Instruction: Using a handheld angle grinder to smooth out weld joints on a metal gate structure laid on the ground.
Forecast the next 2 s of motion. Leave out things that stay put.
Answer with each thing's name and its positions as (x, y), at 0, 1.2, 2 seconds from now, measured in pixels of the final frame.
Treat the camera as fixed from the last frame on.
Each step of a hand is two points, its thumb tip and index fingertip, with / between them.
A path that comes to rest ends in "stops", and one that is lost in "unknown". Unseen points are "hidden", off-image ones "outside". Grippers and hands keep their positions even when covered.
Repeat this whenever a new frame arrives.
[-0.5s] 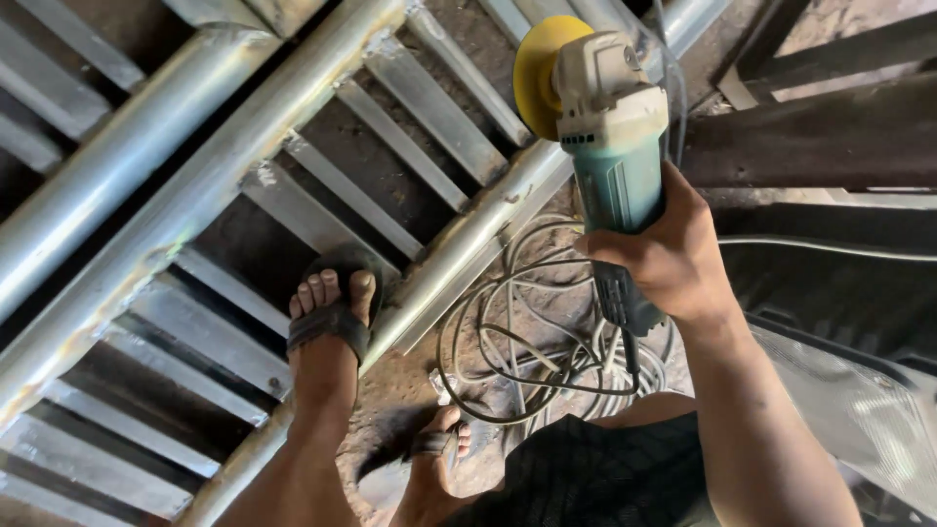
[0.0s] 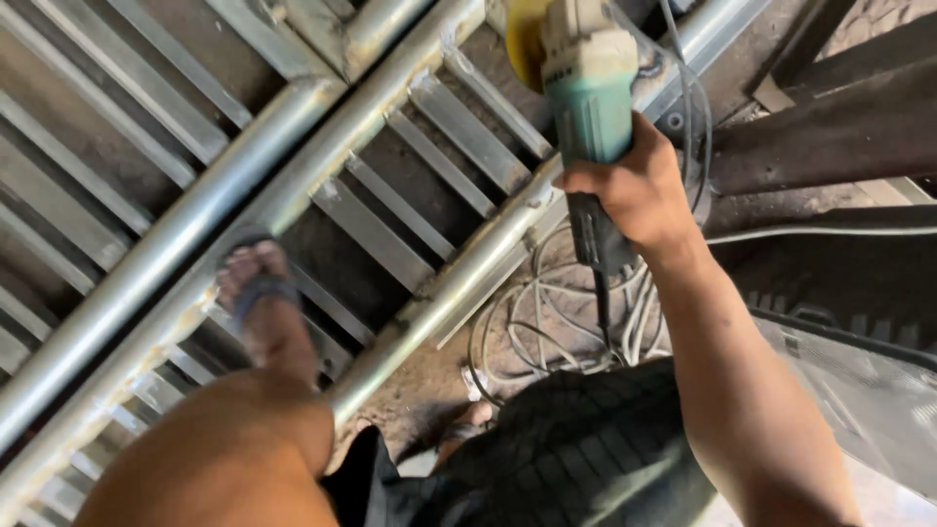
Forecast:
teal angle grinder with yellow disc: (590, 114) (587, 44) outside
left hand: (267, 268)/(246, 244) outside outside
right hand: (562, 184)/(580, 139) (422, 22)/(583, 106) outside

